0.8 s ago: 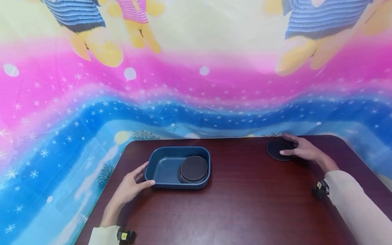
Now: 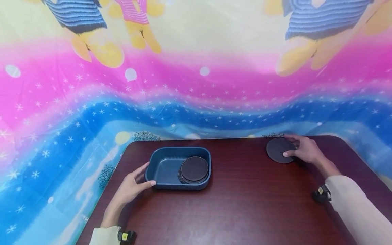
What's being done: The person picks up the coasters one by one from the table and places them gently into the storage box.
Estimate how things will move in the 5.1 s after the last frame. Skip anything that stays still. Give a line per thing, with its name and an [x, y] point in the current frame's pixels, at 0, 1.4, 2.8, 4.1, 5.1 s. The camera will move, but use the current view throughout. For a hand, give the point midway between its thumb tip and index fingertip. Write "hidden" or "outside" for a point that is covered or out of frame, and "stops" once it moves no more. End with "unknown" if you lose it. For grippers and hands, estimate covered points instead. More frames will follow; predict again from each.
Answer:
dark round coaster: [281, 150] [269, 162] [261, 161] [251, 160] [241, 161]
right hand: [286, 145] [279, 155] [272, 156] [262, 155] [251, 156]

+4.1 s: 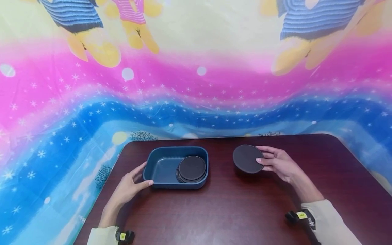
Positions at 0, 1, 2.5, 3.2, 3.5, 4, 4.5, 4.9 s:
dark round coaster: [248, 159] [238, 160] [220, 157] [210, 159] [207, 159] [202, 159] [199, 161] [196, 162]
right hand: [258, 154] [248, 155] [229, 153] [219, 153] [215, 154] [211, 154] [207, 156] [204, 155]

